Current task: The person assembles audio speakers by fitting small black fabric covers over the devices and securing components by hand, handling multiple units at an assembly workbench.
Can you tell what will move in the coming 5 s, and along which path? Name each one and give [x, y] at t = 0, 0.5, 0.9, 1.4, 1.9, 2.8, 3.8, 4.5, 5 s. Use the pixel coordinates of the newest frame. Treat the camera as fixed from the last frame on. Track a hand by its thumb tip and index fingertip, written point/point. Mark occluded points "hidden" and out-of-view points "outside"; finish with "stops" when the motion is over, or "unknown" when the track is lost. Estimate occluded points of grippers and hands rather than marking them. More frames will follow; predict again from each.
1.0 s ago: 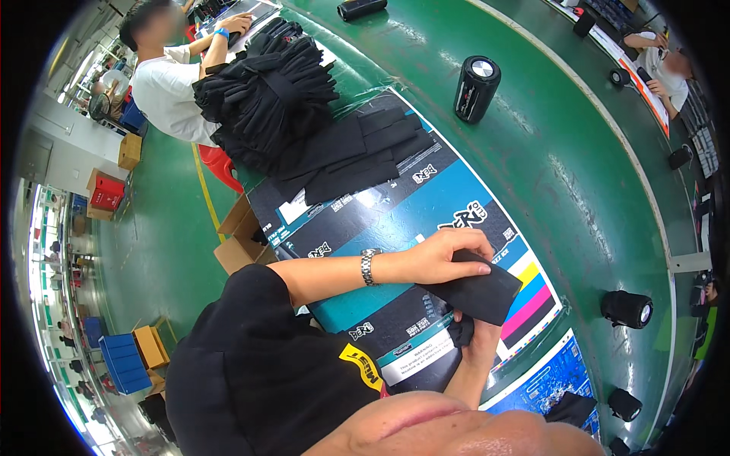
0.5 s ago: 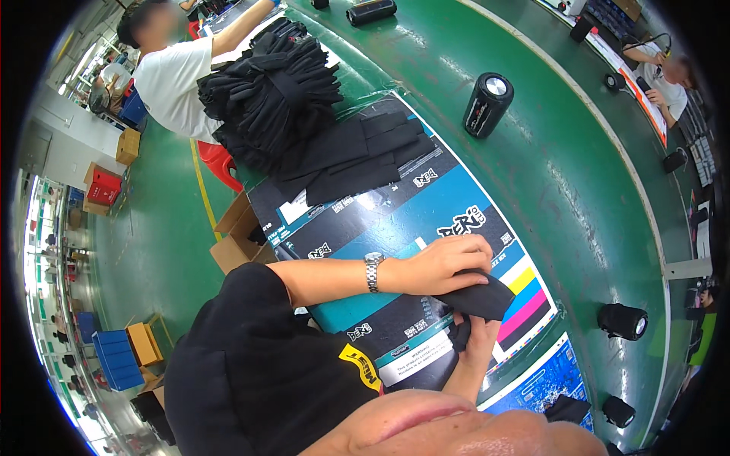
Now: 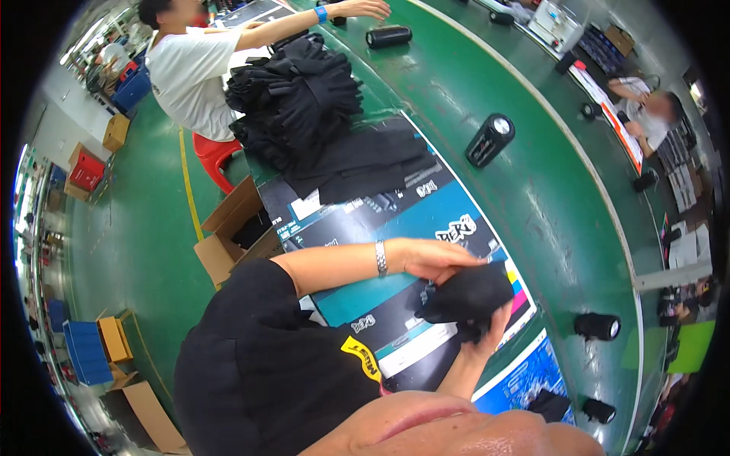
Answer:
black fabric sleeve: [470, 292] [497, 199] [514, 127] [523, 157] [537, 173] [563, 214] [598, 252] [610, 276] [598, 258]
black cylindrical speaker: [489, 140] [489, 140] [489, 140] [489, 140] [529, 180] [562, 193] [599, 258] [590, 271] [593, 269]
black fabric piece: [470, 331] [498, 233] [510, 218] [519, 206] [527, 209] [516, 231] hidden hidden hidden
left hand: [478, 262]/[479, 279] [483, 168]/[500, 163] [508, 123]/[510, 117] [503, 146]/[501, 152] [532, 151]/[533, 163] [522, 136]/[542, 150] [571, 200]/[559, 194] [587, 226]/[585, 216] [581, 201]/[581, 225]
right hand: [500, 300]/[495, 290] [519, 176]/[515, 176] [532, 147]/[536, 144] [533, 170]/[526, 164] [540, 178]/[534, 174] [553, 203]/[531, 197] [550, 216]/[571, 218] [556, 245]/[564, 237] [596, 234]/[581, 223]

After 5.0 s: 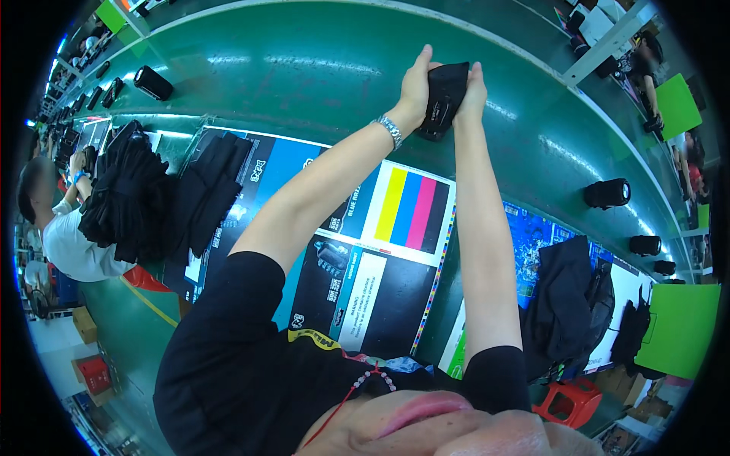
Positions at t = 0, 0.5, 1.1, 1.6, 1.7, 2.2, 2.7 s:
black fabric sleeve: [446, 89] [449, 145] stops
black cylindrical speaker: [439, 109] [442, 152] stops
black fabric piece: hidden hidden [356, 195] [361, 191] [368, 172] [322, 220] [329, 241]
black cylindrical speaker: [153, 83] [153, 83] [153, 83] [153, 83] [153, 83] [153, 83] [192, 73]
left hand: [424, 48]/[447, 69] [414, 77]/[425, 89] [338, 178]/[349, 174] [354, 193]/[356, 181] [361, 206]/[366, 192] [181, 86]/[170, 84] [187, 61]/[169, 51]
right hand: [476, 65]/[450, 68] [507, 112]/[495, 115] [376, 200]/[377, 188] [390, 194]/[392, 180] [377, 188]/[373, 175] [318, 214]/[319, 201] [324, 228]/[326, 218]

